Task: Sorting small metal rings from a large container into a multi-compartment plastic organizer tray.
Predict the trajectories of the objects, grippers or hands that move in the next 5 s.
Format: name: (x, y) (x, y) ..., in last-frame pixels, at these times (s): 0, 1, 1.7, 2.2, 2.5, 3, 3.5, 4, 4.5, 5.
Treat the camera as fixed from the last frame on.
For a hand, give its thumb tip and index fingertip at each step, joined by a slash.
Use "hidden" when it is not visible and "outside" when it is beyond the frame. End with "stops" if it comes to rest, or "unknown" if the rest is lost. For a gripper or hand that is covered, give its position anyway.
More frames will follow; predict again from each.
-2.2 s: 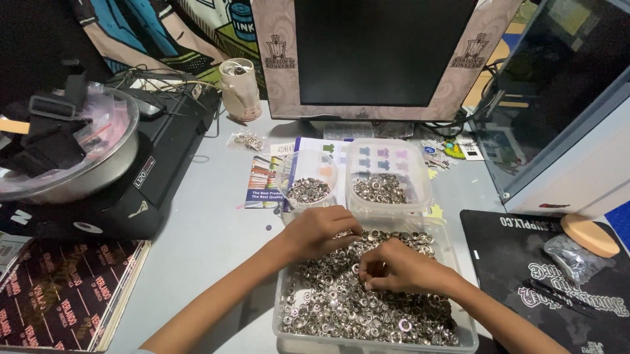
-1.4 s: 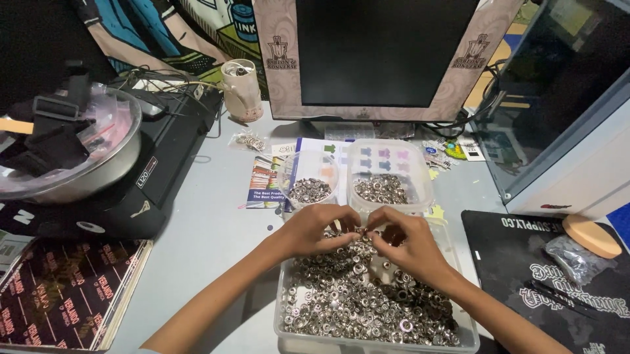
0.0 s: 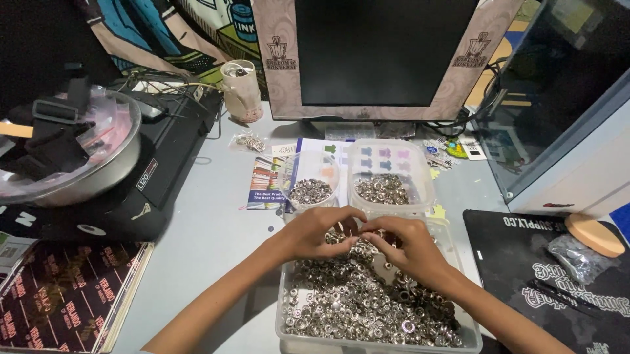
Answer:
small silver metal ring: (358, 234) (358, 236) (360, 237) (389, 202) hidden hidden hidden hidden hidden hidden
small silver metal ring: hidden hidden hidden hidden hidden hidden hidden (354, 297) (358, 241) (374, 219)
left hand: (356, 241)/(366, 223) (355, 238)/(359, 235) (358, 237)/(360, 236) (357, 239)/(352, 238) (358, 236)/(359, 235) (357, 231)/(361, 229) (358, 236)/(361, 233) stops
right hand: (365, 235)/(360, 229) (366, 240)/(356, 228) (368, 240)/(360, 229) (390, 211)/(390, 201) (374, 223)/(373, 210) (371, 235)/(363, 225) (354, 283)/(359, 262) (355, 300)/(349, 300) (365, 246)/(356, 243) (381, 222)/(378, 213)

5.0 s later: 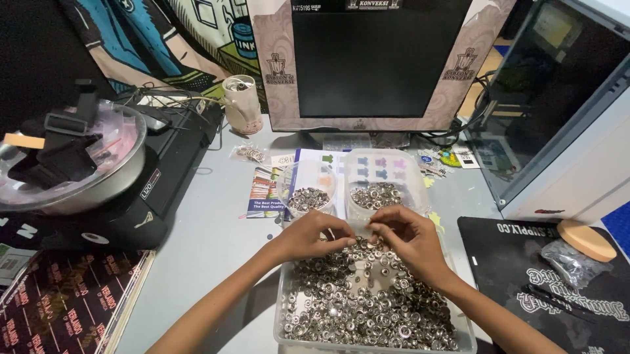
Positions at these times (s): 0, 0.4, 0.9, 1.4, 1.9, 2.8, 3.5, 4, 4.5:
small silver metal ring: hidden hidden hidden hidden hidden hidden (353, 259) (362, 242) hidden
left hand: (354, 243)/(354, 241) (351, 249)/(352, 247) (352, 248)/(355, 245) (351, 248)/(354, 245) (354, 253)/(359, 245) (301, 182)/(301, 167) (354, 235)/(360, 227) (360, 250)/(365, 228) (353, 240)/(358, 234)
right hand: (376, 228)/(373, 219) (383, 221)/(382, 188) (368, 285)/(357, 282) (364, 290)/(361, 290) (362, 252)/(361, 247) (354, 319)/(352, 291) (355, 263)/(350, 261) (361, 247)/(362, 239) (362, 254)/(358, 248)

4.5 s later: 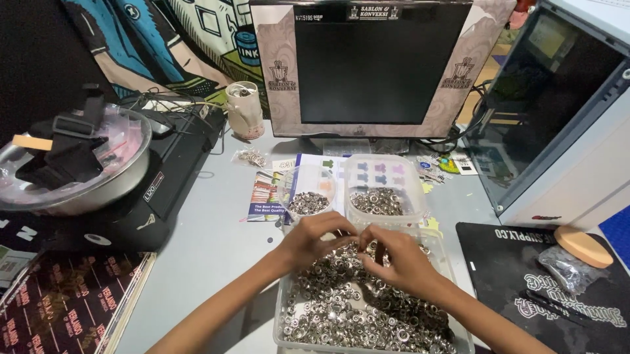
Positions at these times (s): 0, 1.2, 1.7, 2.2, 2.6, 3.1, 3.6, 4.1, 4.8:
left hand: (353, 243)/(358, 237) (352, 236)/(354, 228) (354, 245)/(360, 233) (351, 265)/(356, 251) (347, 318)/(338, 260) (362, 347)/(331, 319) (348, 288)/(348, 263) (347, 274)/(358, 265) (354, 258)/(359, 251)
right hand: (362, 257)/(358, 251) (362, 254)/(353, 243) (364, 246)/(361, 236) (406, 207)/(397, 192) (396, 302)/(387, 278) (384, 327)/(383, 303) (363, 265)/(355, 257) (376, 270)/(365, 261) (374, 253)/(370, 242)

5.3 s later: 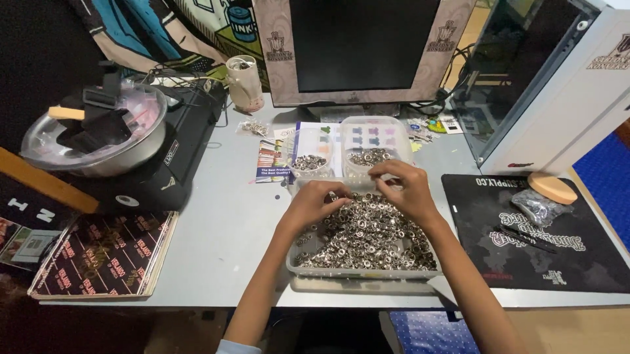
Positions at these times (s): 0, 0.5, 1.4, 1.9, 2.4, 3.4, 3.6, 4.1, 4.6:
small silver metal ring: hidden hidden (355, 208) (355, 203) (369, 159) hidden hidden hidden hidden
left hand: (350, 202)/(352, 197) (349, 205)/(352, 199) (351, 211)/(352, 202) (350, 211)/(353, 200) (350, 238)/(355, 217) (341, 211)/(345, 205) (342, 204)/(344, 199) (340, 207)/(342, 200) (343, 204)/(343, 191)
right hand: (375, 182)/(368, 174) (364, 226)/(356, 215) (358, 218)/(352, 211) (361, 206)/(351, 199) (371, 165)/(367, 160) (379, 208)/(375, 209) (369, 209)/(360, 201) (368, 212)/(362, 206) (356, 198)/(350, 193)

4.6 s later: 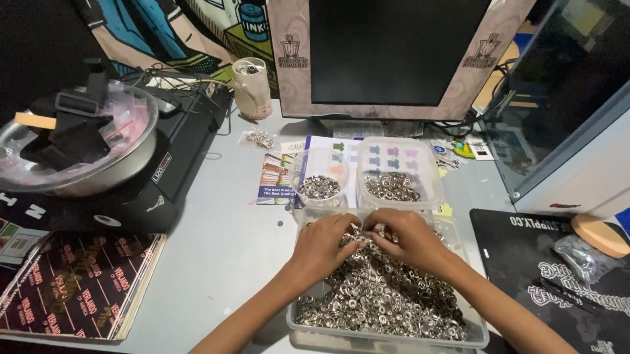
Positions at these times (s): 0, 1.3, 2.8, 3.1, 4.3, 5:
left hand: (356, 245)/(356, 228) (354, 268)/(356, 264) (367, 230)/(366, 222) (366, 228)/(366, 221) (371, 235)/(369, 218) (371, 235)/(369, 220)
right hand: (372, 239)/(365, 232) (375, 324)/(359, 330) (371, 233)/(370, 224) (376, 231)/(372, 225) (407, 249)/(405, 239) (369, 294)/(369, 287)

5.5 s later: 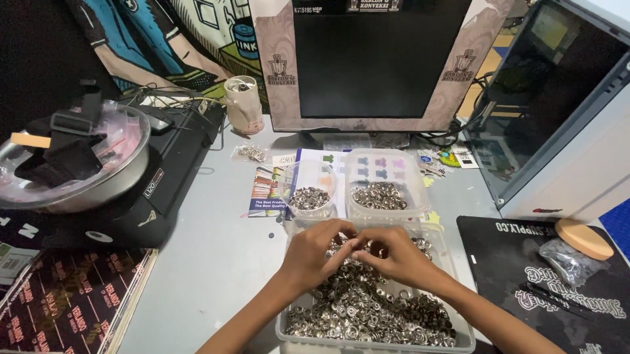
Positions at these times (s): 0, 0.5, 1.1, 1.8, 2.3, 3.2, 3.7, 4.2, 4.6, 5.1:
small silver metal ring: (353, 250) (354, 237) hidden hidden hidden hidden hidden hidden hidden hidden
small silver metal ring: hidden hidden hidden hidden (357, 250) (357, 231) hidden hidden hidden hidden
left hand: (355, 243)/(355, 231) (356, 242)/(354, 223) (345, 234)/(345, 227) (308, 199)/(306, 191) (363, 237)/(362, 227) (355, 240)/(357, 224) (352, 235)/(356, 228) (309, 199)/(313, 187) (351, 230)/(353, 221) (347, 249)/(360, 231)
right hand: (353, 258)/(350, 252) (355, 246)/(352, 234) (354, 271)/(353, 272) (350, 282)/(342, 269) (358, 275)/(351, 269) (361, 237)/(359, 228) (361, 252)/(354, 251) (356, 286)/(354, 279) (360, 285)/(358, 283) (361, 262)/(357, 258)

